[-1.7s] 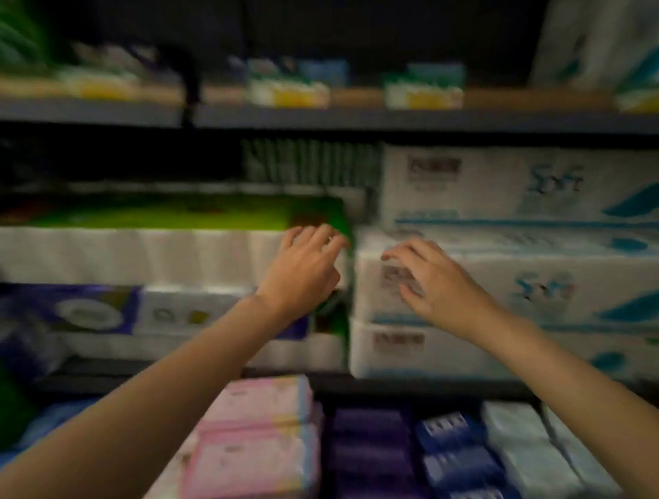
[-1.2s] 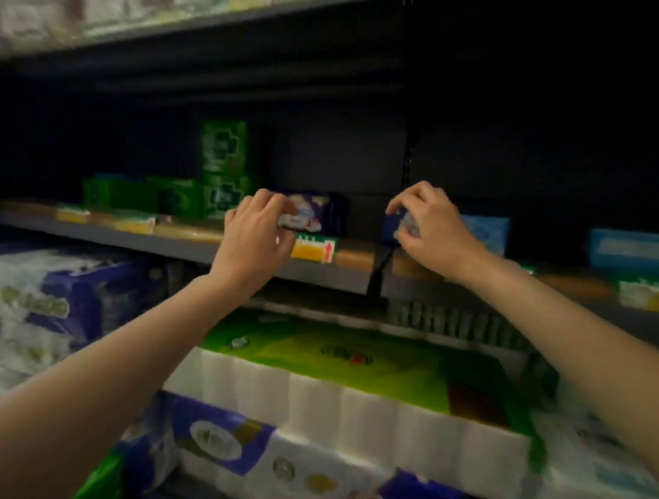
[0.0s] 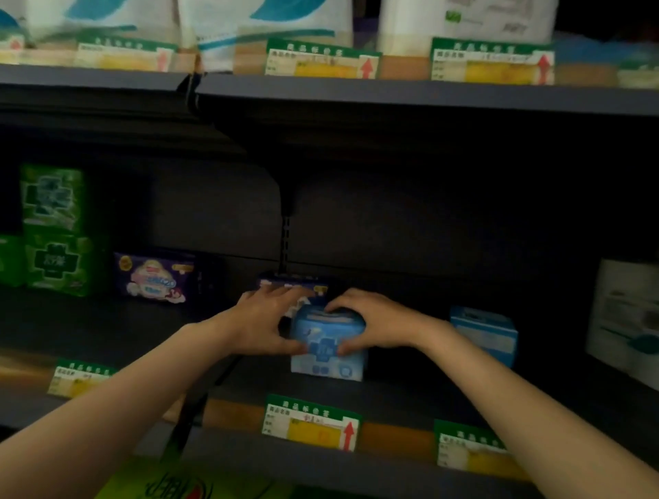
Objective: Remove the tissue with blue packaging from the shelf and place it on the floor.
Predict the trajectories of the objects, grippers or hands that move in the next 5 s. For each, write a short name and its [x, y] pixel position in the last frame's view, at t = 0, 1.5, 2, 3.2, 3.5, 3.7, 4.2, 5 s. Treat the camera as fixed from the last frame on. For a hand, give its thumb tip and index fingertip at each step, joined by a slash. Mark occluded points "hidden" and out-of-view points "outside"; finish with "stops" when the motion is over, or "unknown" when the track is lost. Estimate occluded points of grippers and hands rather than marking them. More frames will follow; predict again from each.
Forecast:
light blue tissue pack: [328, 345] outside outside outside outside outside outside hidden
blue tissue pack with white stripe: [485, 334] outside outside outside outside outside outside outside
left hand: [309, 345]/[315, 285] outside outside outside outside outside outside unknown
right hand: [332, 346]/[321, 308] outside outside outside outside outside outside outside

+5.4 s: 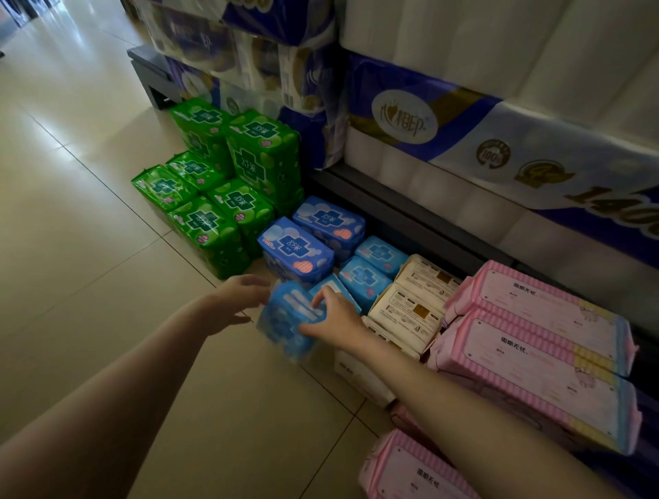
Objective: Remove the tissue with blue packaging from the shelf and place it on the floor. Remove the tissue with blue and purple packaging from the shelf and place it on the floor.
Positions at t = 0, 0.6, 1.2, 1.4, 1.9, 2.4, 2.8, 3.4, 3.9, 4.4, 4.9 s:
light blue tissue pack: [290, 320] [302, 319] [309, 332] stops
dark blue tissue pack: hidden hidden hidden hidden hidden outside outside outside outside hidden [130, 86]
purple tissue pack: outside outside outside outside outside outside outside outside outside hidden [212, 39]
left hand: [271, 298]/[275, 286] [304, 327]/[300, 298] [277, 307]/[278, 304] [292, 252]/[296, 253] unknown
right hand: [295, 326]/[310, 304] [298, 298]/[318, 264] [308, 325]/[313, 288] [358, 259]/[364, 236] unknown

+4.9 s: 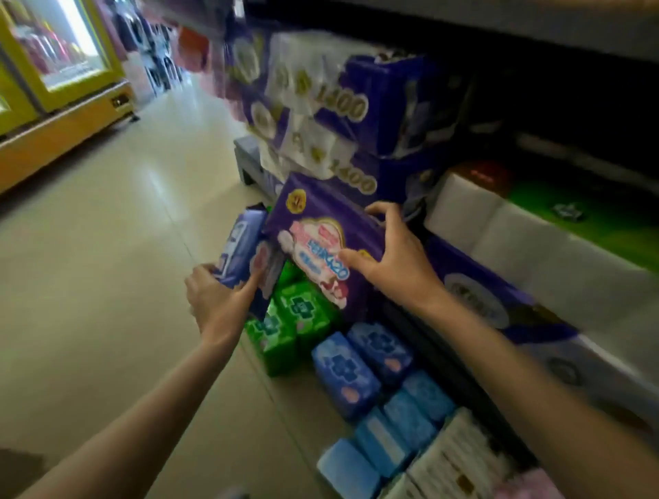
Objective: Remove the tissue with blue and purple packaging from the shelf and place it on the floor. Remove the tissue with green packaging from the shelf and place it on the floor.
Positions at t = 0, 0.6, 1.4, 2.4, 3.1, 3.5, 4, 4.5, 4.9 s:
dark blue tissue pack: [250, 257] [432, 368] outside outside outside outside hidden hidden hidden
purple tissue pack: [324, 247] [541, 444] outside outside outside outside hidden hidden hidden
left hand: [258, 269]/[221, 275] [411, 367]/[403, 339] outside outside outside outside unknown
right hand: [335, 253]/[363, 212] [552, 445]/[560, 395] outside outside outside outside unknown

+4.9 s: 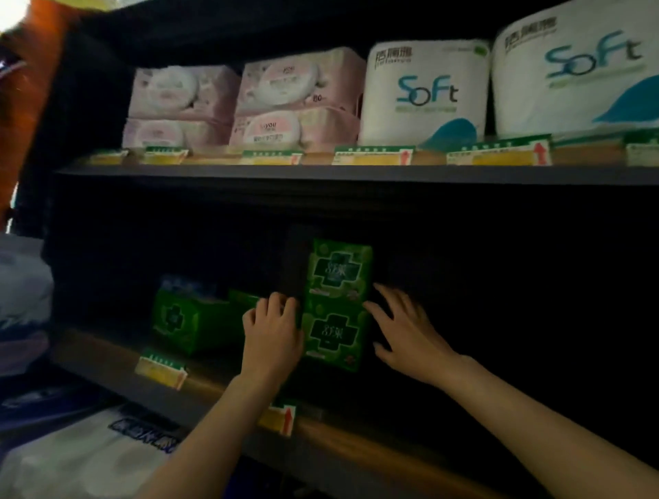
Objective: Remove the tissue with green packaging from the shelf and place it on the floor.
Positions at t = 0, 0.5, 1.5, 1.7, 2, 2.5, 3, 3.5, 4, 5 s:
green tissue pack: [339, 271] [335, 270] [285, 357] [294, 353] [265, 324] [292, 326] [316, 342] [277, 310] hidden hidden
green tissue pack: [334, 332] [334, 332] [334, 332] [334, 332] [335, 329] [349, 334] [392, 328] [418, 279] outside outside
left hand: [294, 351]/[291, 322] [300, 348]/[295, 322] [282, 319]/[284, 291] [297, 332]/[288, 296] [268, 318]/[230, 309] [281, 327]/[267, 297] [315, 343]/[302, 293] [260, 279]/[204, 249] outside unknown
right hand: [369, 336]/[359, 292] [339, 285]/[355, 235] [307, 299]/[310, 294] [349, 319]/[356, 286] [340, 319]/[353, 300] [354, 340]/[361, 312] [397, 334]/[415, 311] [422, 313]/[466, 267] outside outside

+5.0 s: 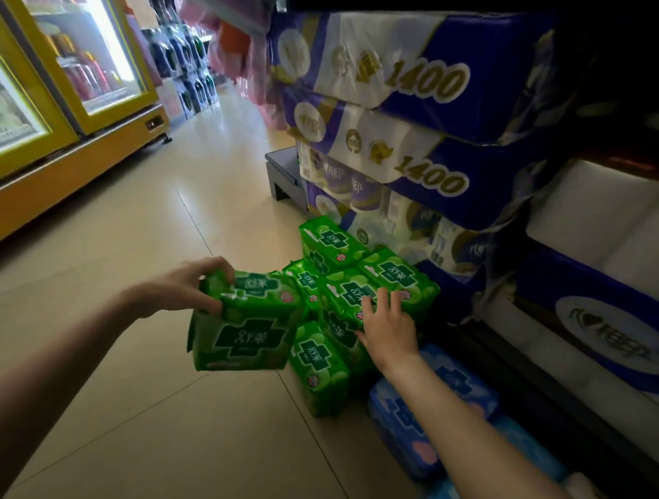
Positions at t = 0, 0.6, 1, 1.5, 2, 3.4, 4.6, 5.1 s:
green tissue pack: [247, 322] [323, 327] [317, 328] [325, 351] stops
green tissue pack: outside outside outside outside outside outside outside [341, 285]
green tissue pack: outside outside outside outside outside outside outside [442, 260]
left hand: [223, 313]/[235, 290] [302, 302]/[318, 292] [284, 318]/[302, 293] [335, 135]/[350, 118] outside outside outside [366, 290]/[351, 277]
right hand: [354, 349]/[372, 309] [343, 387]/[330, 344] [346, 356]/[335, 331] [430, 148]/[416, 102] outside outside outside [449, 254]/[453, 217]

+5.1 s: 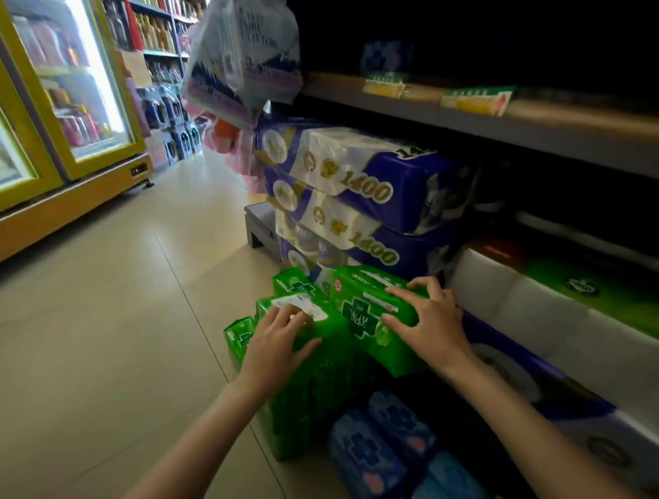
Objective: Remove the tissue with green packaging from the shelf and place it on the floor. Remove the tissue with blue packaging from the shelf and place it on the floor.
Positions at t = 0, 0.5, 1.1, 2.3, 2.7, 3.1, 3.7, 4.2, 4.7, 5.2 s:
green tissue pack: [304, 334] [306, 339] [206, 280] [239, 323] [240, 320] hidden hidden hidden hidden hidden
green tissue pack: [376, 317] [376, 351] [280, 280] [271, 299] [268, 294] hidden hidden hidden hidden hidden
blue tissue pack with cross logo: [386, 58] [386, 58] [386, 58] [386, 58] [386, 58] [386, 58] [386, 58] [376, 56] [369, 49] [390, 43]
left hand: [321, 339]/[311, 328] [307, 344]/[293, 351] [207, 264]/[183, 269] [238, 322]/[248, 308] [229, 311]/[255, 297] [279, 101]/[288, 83] [372, 49]/[372, 32] [376, 60]/[369, 31] [373, 61]/[368, 26] [359, 48]/[344, 23]
right hand: [380, 313]/[386, 284] [365, 336]/[372, 309] [292, 265]/[301, 259] [298, 286]/[286, 284] [293, 270]/[276, 263] [300, 92]/[296, 82] [401, 32]/[399, 13] [390, 67]/[393, 34] [387, 49]/[389, 40] [384, 38]/[397, 15]

